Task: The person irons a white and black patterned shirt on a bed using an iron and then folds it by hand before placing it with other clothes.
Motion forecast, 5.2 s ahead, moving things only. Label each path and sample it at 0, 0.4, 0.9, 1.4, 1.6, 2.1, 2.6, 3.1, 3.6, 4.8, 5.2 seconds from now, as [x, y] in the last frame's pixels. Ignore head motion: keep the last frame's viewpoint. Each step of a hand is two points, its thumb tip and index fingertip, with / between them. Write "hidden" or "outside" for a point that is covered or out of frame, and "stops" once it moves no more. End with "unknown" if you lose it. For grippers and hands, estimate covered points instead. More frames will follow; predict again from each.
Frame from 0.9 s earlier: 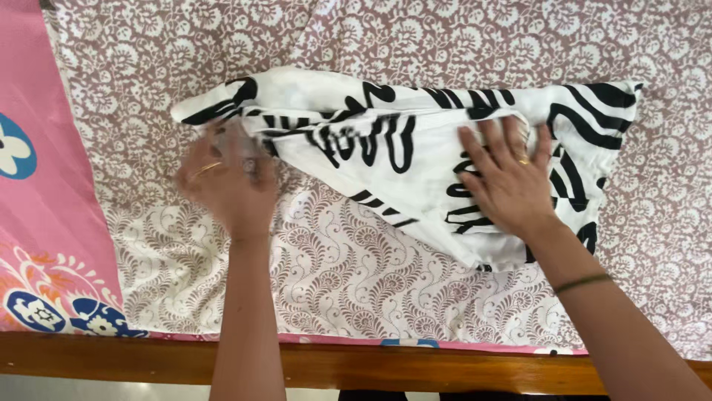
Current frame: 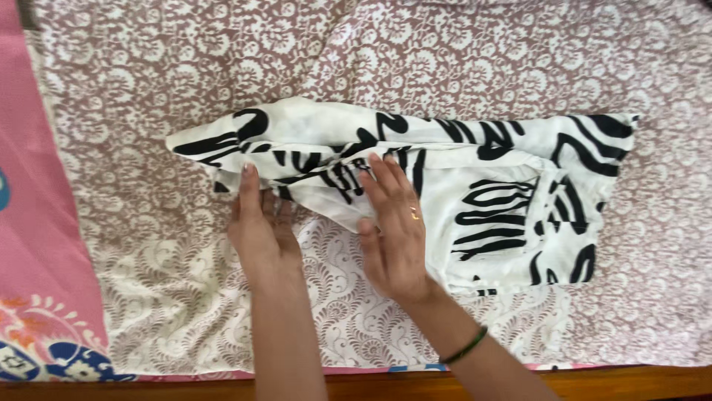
white and black patterned shirt: [428, 184] [444, 183] [580, 206] [563, 206] [552, 208] [580, 205] [621, 211] outside hidden hidden outside
left hand: [253, 174]/[251, 174] [331, 186]/[283, 173] [646, 298]/[663, 279] [463, 275]/[474, 259] [453, 279]/[462, 258] [491, 231]/[459, 199] [547, 293]/[524, 266] outside/[301, 315] unknown
right hand: [368, 214]/[374, 168] [537, 187]/[468, 160] outside/[655, 196] [627, 220]/[615, 203] [625, 205]/[612, 201] [654, 246]/[693, 222] [504, 283]/[546, 220] outside/[664, 392] unknown

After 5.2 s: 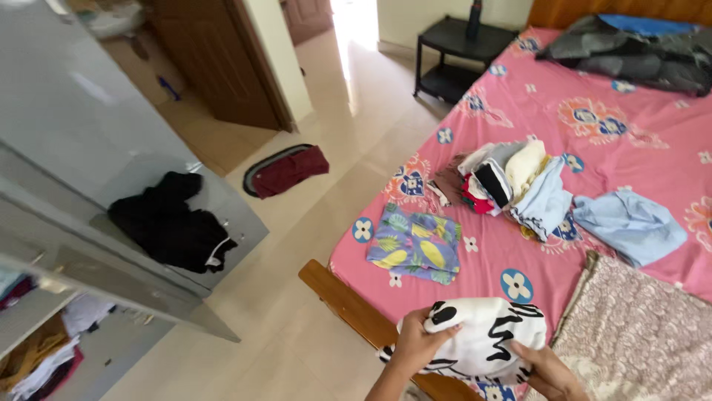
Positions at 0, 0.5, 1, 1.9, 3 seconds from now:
white and black patterned shirt: [473, 340] [457, 282] [398, 249] [395, 237] [420, 212]
left hand: [456, 324]/[452, 317] [426, 310]/[422, 301] [366, 273]/[366, 277] [369, 263]/[369, 240] [382, 260]/[392, 235]
right hand: [517, 331]/[504, 323] [471, 266]/[475, 263] [386, 223]/[393, 222] [415, 234]/[423, 224] [454, 280]/[468, 260]

